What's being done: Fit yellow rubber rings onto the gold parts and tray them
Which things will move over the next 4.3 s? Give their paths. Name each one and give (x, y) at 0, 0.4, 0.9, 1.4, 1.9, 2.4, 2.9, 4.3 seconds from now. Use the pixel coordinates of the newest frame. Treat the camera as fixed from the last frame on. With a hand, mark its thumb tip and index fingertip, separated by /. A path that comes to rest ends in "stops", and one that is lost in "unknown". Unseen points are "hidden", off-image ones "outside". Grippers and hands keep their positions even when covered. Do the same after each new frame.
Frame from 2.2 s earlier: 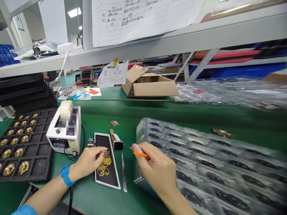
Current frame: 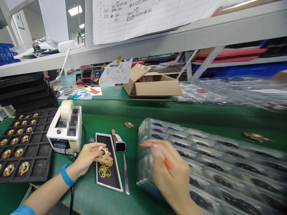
orange plastic stick: (162, 159) (148, 174) (137, 174) (127, 182) (137, 177) (129, 179) (133, 182) (124, 165)
left hand: (106, 151)/(107, 146) (108, 156)/(106, 145) (103, 151)/(106, 143) (103, 148)/(103, 141) (112, 156)/(109, 145) (110, 153)/(106, 145) (109, 153)/(104, 149) (103, 156)/(112, 147)
right hand: (154, 147)/(141, 150) (129, 157)/(117, 161) (118, 160)/(114, 162) (114, 168)/(106, 167) (118, 160)/(114, 159) (117, 162)/(107, 157) (122, 160)/(112, 157) (106, 161)/(110, 165)

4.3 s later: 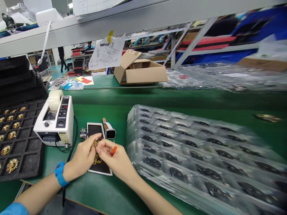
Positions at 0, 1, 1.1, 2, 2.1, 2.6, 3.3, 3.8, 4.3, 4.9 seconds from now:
orange plastic stick: (113, 151) (113, 151) (118, 149) (224, 124) (236, 121) (202, 114) (123, 165) (121, 140) (120, 142) (111, 144)
gold watch case: (98, 142) (96, 139) (93, 137) (90, 137) (91, 137) (89, 135) (100, 144) (98, 140) (99, 142) (96, 142)
left hand: (94, 145)/(102, 136) (96, 143)/(98, 132) (94, 140)/(95, 130) (92, 134)/(91, 129) (93, 135)/(91, 130) (92, 135)/(90, 130) (101, 143)/(102, 152) (101, 145)/(101, 129) (103, 149)/(103, 134) (101, 140)/(100, 136)
right hand: (96, 150)/(100, 153) (98, 144)/(96, 148) (101, 142)/(97, 145) unknown

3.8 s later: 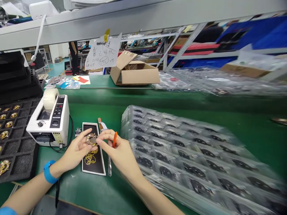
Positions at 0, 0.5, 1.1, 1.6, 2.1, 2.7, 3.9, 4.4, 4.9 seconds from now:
orange plastic stick: (115, 140) (114, 142) (105, 144) (102, 143) (111, 163) (111, 156) (109, 156) (110, 163) (115, 149)
gold watch case: (92, 140) (93, 142) (90, 142) (91, 142) (92, 143) (91, 145) (91, 144) (89, 151) (88, 143)
left hand: (95, 145)/(96, 129) (97, 149)/(98, 134) (95, 140)/(94, 136) (93, 142)/(94, 145) (96, 144)/(89, 142) (97, 148)/(96, 143) (95, 145)/(92, 142) (98, 153)/(89, 150) (94, 144)/(91, 149)
right hand: (98, 139)/(97, 143) (97, 141)/(97, 146) (96, 141)/(95, 143) (95, 142)/(96, 145) (99, 149)/(91, 146) (98, 148)/(91, 144) (98, 147)/(96, 145) (96, 151)/(95, 157) (99, 138)/(105, 152)

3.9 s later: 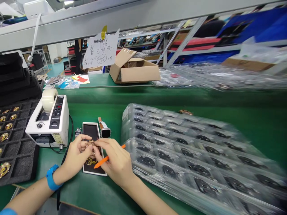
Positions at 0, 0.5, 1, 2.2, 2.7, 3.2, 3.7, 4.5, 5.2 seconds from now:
orange plastic stick: (109, 156) (111, 164) (116, 149) (108, 148) (111, 148) (110, 149) (110, 148) (106, 155) (102, 107)
gold watch case: (91, 145) (89, 152) (88, 144) (92, 147) (95, 147) (95, 149) (95, 147) (91, 155) (94, 131)
left hand: (95, 146)/(92, 142) (98, 153)/(89, 151) (94, 144)/(91, 150) (71, 139)/(69, 148) (93, 145)/(88, 154) (93, 146)/(88, 154) (92, 146)/(88, 153) (103, 160)/(102, 150) (14, 121)/(14, 121)
right hand: (98, 147)/(96, 146) (96, 151)/(95, 158) (99, 139)/(105, 153) (99, 145)/(97, 150) (101, 145)/(103, 152) (101, 147)/(104, 154) (100, 146)/(102, 153) (98, 151)/(94, 153) (93, 111)/(93, 113)

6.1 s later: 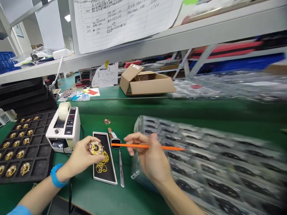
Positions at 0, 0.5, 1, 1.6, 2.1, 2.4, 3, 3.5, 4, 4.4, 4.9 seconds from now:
orange plastic stick: (148, 146) (128, 164) (114, 169) (119, 168) (132, 165) (137, 169) (115, 161) (119, 167) (118, 166) (118, 164) (114, 165)
gold watch case: (95, 148) (96, 139) (97, 140) (102, 145) (100, 148) (100, 151) (104, 150) (103, 152) (105, 150) stops
yellow ring: (95, 148) (96, 139) (97, 140) (101, 145) (100, 148) (100, 151) (104, 151) (104, 151) (104, 152) (106, 153) (104, 151)
left hand: (106, 158)/(102, 145) (99, 139)/(97, 133) (97, 138)/(98, 131) (105, 145)/(105, 138) (107, 148)/(105, 142) (109, 151)/(106, 148) (109, 156)/(109, 144) (104, 149)/(108, 149) (109, 154)/(110, 146) (108, 158)/(110, 146) (109, 158)/(109, 145)
right hand: (150, 132)/(124, 142) (112, 154)/(109, 157) (108, 163)/(96, 157) (111, 157)/(103, 148) (122, 156)/(111, 148) (130, 159)/(116, 154) (110, 150)/(107, 150) (110, 154)/(106, 153) (111, 152)/(108, 151) (112, 151)/(109, 152) (108, 156)/(107, 160)

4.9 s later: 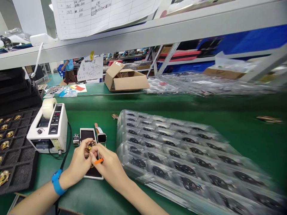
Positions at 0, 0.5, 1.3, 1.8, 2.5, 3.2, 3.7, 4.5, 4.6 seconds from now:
orange plastic stick: (99, 161) (99, 154) (200, 166) (204, 160) (109, 175) (112, 143) (108, 143) (103, 142) (102, 142)
gold watch case: (90, 147) (74, 133) (79, 137) (81, 139) (91, 150) (90, 144) stops
yellow ring: (89, 148) (91, 154) hidden hidden hidden hidden hidden hidden hidden
dark round watch dial: hidden hidden hidden hidden (90, 157) (91, 145) (90, 145) stops
left hand: (95, 154)/(95, 141) (80, 135)/(75, 126) (85, 140)/(80, 130) (88, 144)/(84, 132) (93, 149)/(95, 161) (94, 149)/(96, 135) (94, 150)/(96, 136) (93, 148)/(94, 139) (92, 147)/(94, 139)
right hand: (93, 152)/(92, 157) (93, 155)/(94, 161) (181, 166)/(185, 172) (174, 151)/(175, 160) (101, 166)/(87, 162) (95, 144)/(95, 147) (93, 143)/(95, 148) stops

